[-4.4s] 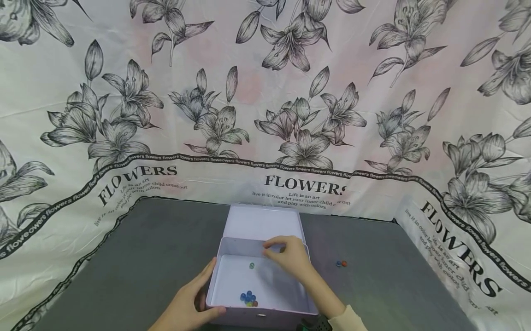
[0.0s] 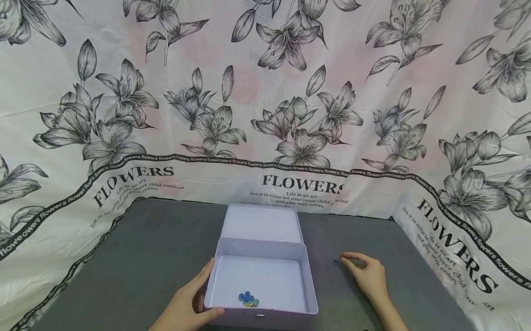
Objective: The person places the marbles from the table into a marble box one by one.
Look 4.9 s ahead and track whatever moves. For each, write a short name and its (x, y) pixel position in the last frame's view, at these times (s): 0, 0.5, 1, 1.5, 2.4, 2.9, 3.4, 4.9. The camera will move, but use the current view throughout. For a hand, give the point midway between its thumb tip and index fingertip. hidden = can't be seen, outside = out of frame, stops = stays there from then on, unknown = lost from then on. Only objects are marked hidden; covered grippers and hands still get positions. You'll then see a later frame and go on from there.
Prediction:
red glass marble: (342, 258) (345, 242) (331, 241) (300, 240) (269, 232) (254, 242) (254, 259) (243, 291)
right hand: (345, 256) (348, 242) (334, 240) (305, 236) (272, 229) (265, 242) (262, 260) (266, 259)

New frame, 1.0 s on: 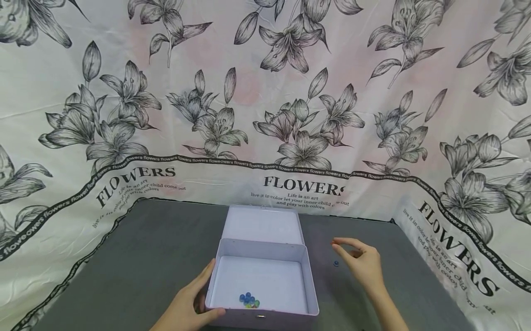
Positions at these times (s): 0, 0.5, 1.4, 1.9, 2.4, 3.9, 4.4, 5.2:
red glass marble: (334, 242) (304, 240) (277, 230) (261, 241) (260, 258) (248, 289) stops
right hand: (336, 242) (306, 238) (273, 230) (266, 243) (264, 261) (267, 260) (274, 246) (327, 242)

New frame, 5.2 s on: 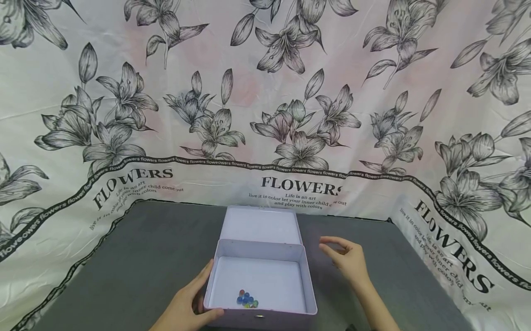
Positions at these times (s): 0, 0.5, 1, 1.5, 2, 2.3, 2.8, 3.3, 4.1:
blue glass marble: (334, 263) (334, 263) (334, 263) (334, 262) (335, 260) (339, 251) (336, 239) (311, 236) (264, 238)
right hand: (324, 241) (342, 249) (338, 260) (338, 260) (338, 258) (341, 250) (339, 239) (313, 236) (268, 237)

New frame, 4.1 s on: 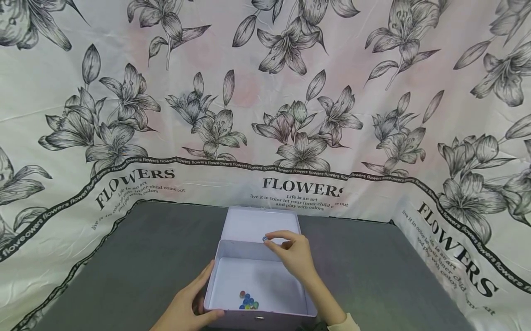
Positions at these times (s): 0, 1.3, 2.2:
blue glass marble: (265, 239) (261, 274) (247, 271)
right hand: (269, 238) (267, 275) (270, 244)

